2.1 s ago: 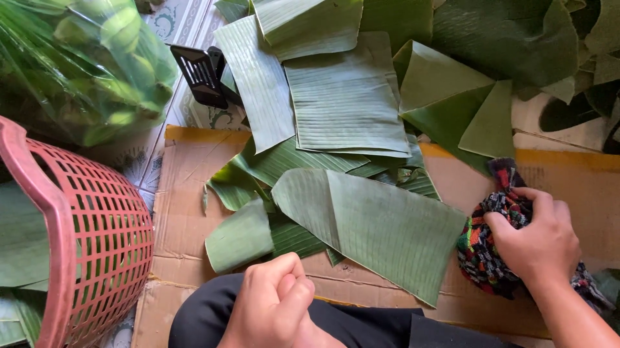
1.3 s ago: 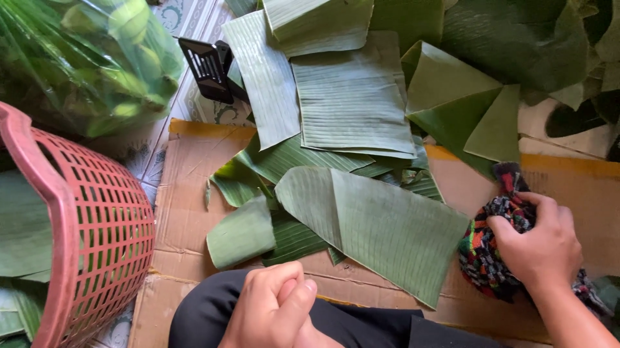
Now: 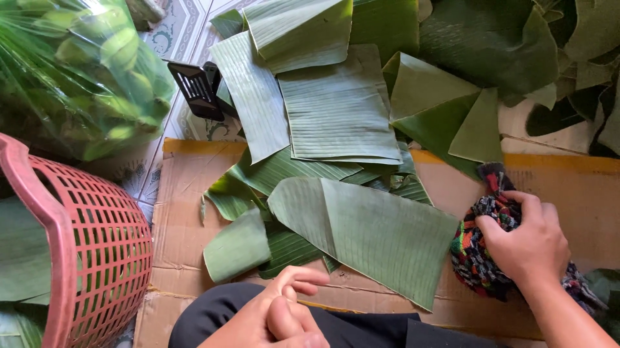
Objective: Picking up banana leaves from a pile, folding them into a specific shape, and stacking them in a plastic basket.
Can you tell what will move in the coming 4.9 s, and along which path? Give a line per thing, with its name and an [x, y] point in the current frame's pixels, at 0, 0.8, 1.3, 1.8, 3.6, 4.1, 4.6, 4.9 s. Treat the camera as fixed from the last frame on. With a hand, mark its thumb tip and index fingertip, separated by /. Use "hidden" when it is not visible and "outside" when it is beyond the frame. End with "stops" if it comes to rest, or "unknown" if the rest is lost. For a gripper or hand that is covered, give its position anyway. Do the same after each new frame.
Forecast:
left hand: [312, 337]/[325, 280] [311, 323]/[325, 279] [313, 320]/[325, 273] [304, 312]/[306, 275] unknown

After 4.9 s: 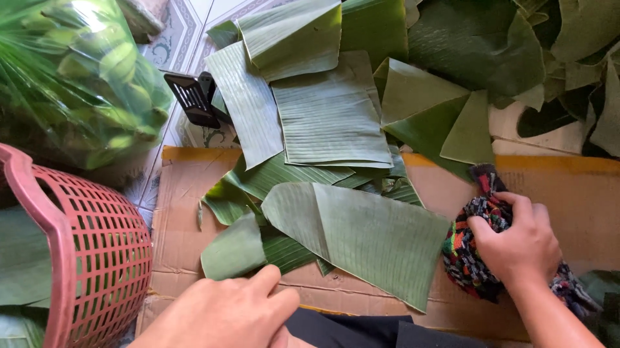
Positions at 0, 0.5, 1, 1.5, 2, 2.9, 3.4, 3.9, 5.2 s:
left hand: [280, 320]/[267, 308] [269, 330]/[255, 338] [278, 334]/[253, 345] [243, 297]/[254, 298] [258, 311]/[258, 318] [262, 312]/[261, 289] [258, 319]/[271, 310] [249, 314]/[268, 301] [252, 308]/[260, 296]

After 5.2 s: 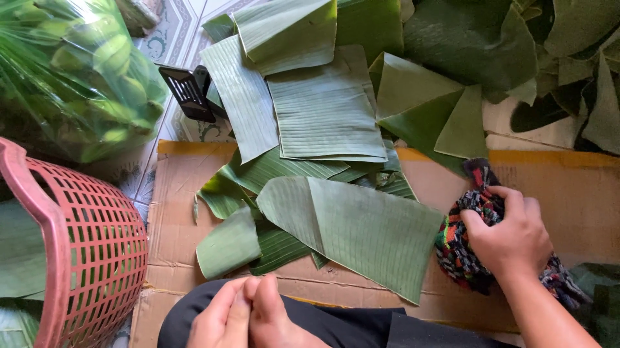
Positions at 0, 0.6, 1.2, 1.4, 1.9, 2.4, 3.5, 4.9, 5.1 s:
left hand: [246, 299]/[254, 288] [245, 323]/[254, 300] [251, 304]/[258, 291] [243, 308]/[251, 294] [235, 301]/[250, 303] [231, 328]/[241, 291] [238, 315]/[241, 299] [235, 305]/[236, 304] [236, 308]/[242, 311]

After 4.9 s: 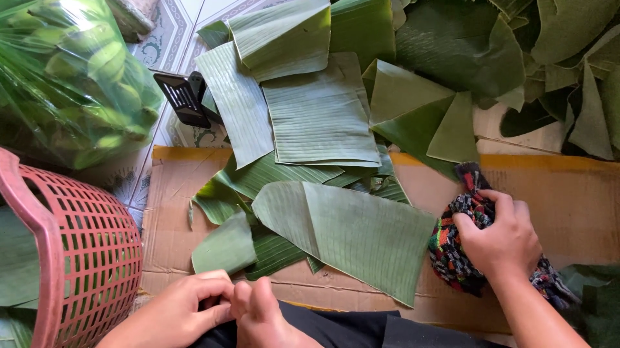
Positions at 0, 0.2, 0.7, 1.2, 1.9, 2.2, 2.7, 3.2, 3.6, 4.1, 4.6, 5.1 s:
left hand: [231, 312]/[232, 310] [232, 315]/[238, 317] [229, 305]/[229, 308] [231, 313]/[215, 318] [225, 308]/[221, 323] [236, 311]/[224, 327] [224, 312]/[222, 324] [223, 307]/[235, 311] [228, 309]/[230, 318] [230, 313]/[228, 322] [233, 312]/[239, 315] [233, 314]/[237, 321]

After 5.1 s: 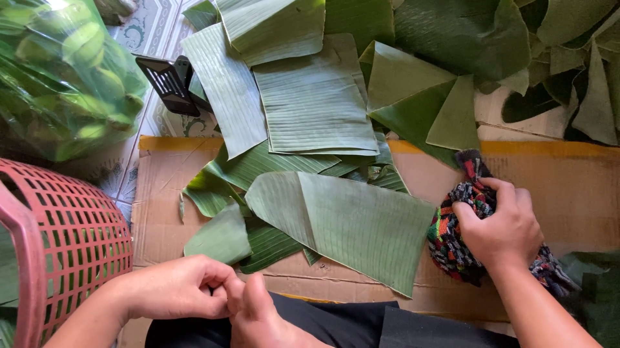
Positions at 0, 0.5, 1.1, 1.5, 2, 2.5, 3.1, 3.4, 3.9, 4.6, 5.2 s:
left hand: [225, 308]/[230, 314] [226, 312]/[227, 319] [226, 306]/[234, 308] [225, 317]/[225, 315] [228, 306]/[234, 309] [232, 302]/[231, 308] [226, 296]/[229, 308] [226, 299]/[219, 309] [225, 301]/[220, 312] [229, 301]/[224, 309] [221, 310]/[218, 324]

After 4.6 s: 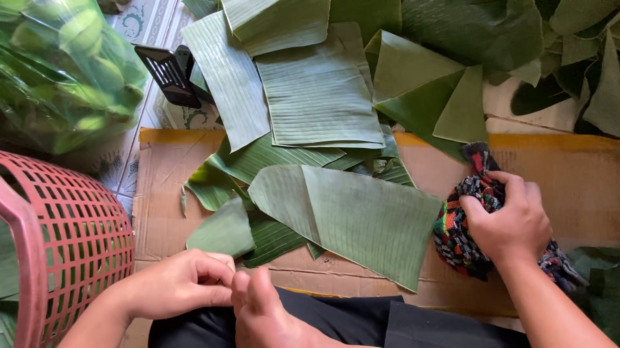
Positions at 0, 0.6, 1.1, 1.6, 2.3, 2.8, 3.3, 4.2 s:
left hand: [232, 298]/[227, 305] [224, 306]/[221, 320] [225, 309]/[222, 324] [230, 309]/[219, 325] [214, 296]/[222, 304] [222, 308]/[230, 299] [227, 310]/[232, 309] [229, 303]/[239, 302]

